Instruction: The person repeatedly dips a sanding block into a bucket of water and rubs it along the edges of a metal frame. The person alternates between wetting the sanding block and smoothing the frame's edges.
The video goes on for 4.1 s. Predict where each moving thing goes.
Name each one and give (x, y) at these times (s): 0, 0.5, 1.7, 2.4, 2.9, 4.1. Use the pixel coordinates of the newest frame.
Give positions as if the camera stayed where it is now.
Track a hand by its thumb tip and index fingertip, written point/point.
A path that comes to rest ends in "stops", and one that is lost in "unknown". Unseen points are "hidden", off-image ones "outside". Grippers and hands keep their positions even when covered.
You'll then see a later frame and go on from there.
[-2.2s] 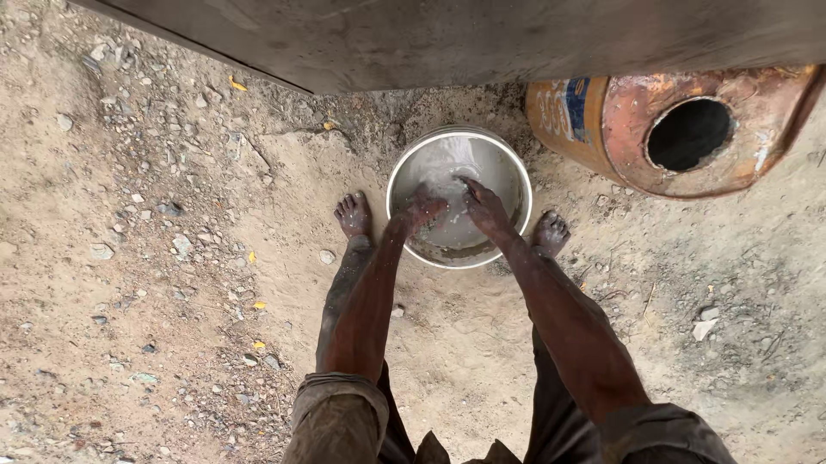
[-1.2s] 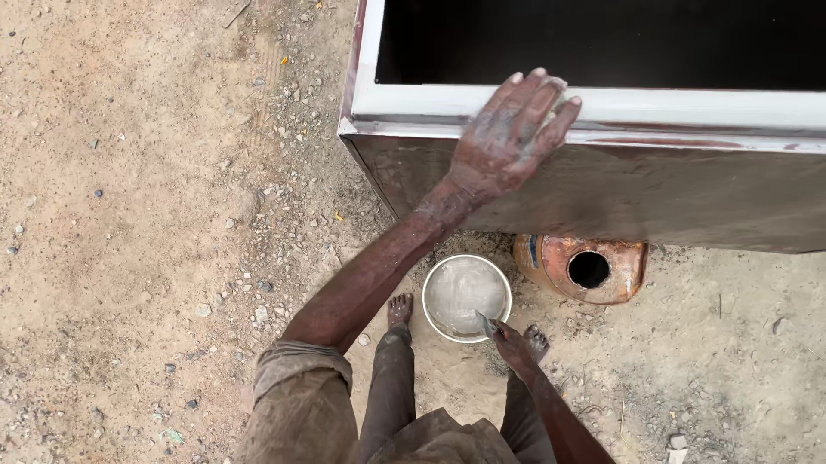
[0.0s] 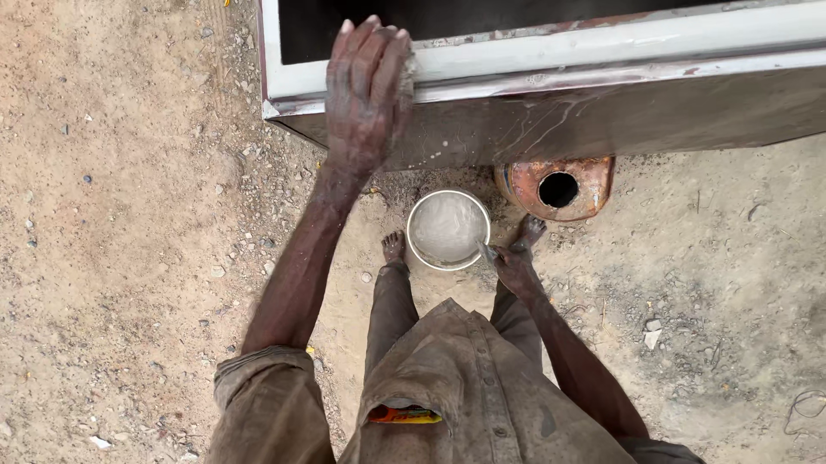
wet grey rag: (400, 80) hidden outside (400, 198) (273, 113) (317, 99)
dark sanding block: (489, 254) (503, 256) (645, 266) (715, 221) (789, 69) (394, 101)
left hand: (420, 76)/(412, 37) (623, 65)/(662, 15) outside (409, 193)/(408, 185) (259, 97)/(263, 96) (308, 92)/(305, 86)
right hand: (470, 245)/(472, 231) (501, 241)/(502, 226) (656, 252)/(658, 244) (751, 213)/(775, 191) (725, 107)/(779, 26) (413, 134)/(392, 70)

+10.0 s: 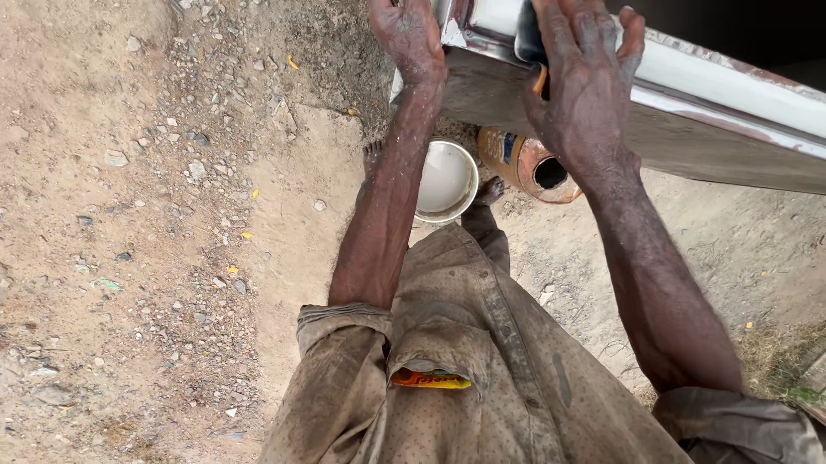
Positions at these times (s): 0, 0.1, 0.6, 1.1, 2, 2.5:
wet grey rag: hidden hidden hidden (409, 0) outside outside
dark sanding block: (534, 39) (587, 55) (561, 50) (560, 73) (775, 135) (729, 120)
right hand: (548, 82)/(565, 11) (567, 89)/(585, 16) (575, 89)/(580, 24) (561, 96)/(598, 37) (725, 154)/(752, 115) (697, 151)/(742, 94)

